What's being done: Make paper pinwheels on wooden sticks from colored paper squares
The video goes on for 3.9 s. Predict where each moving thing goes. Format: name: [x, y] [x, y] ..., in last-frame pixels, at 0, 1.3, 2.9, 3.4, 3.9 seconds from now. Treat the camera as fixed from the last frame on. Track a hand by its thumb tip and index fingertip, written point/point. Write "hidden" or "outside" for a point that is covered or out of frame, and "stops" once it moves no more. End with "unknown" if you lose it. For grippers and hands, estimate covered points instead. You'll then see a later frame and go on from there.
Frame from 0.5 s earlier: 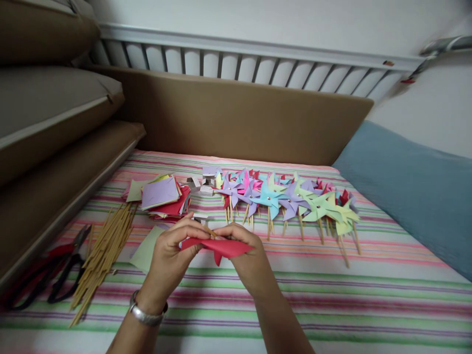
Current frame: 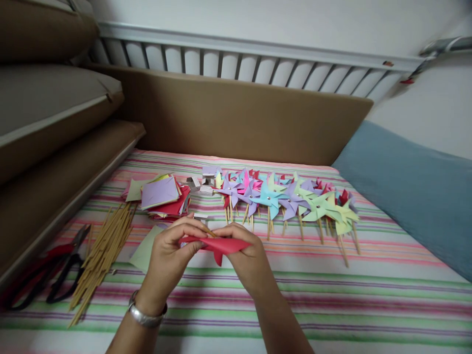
red paper pinwheel on a wooden stick: [217, 246] [209, 236] [387, 237] [370, 225] [358, 217]
left hand: [207, 238]/[209, 240] [206, 232]/[199, 227] unknown
right hand: [218, 241]/[210, 237] [217, 238]/[207, 240] [384, 268]/[379, 261] unknown

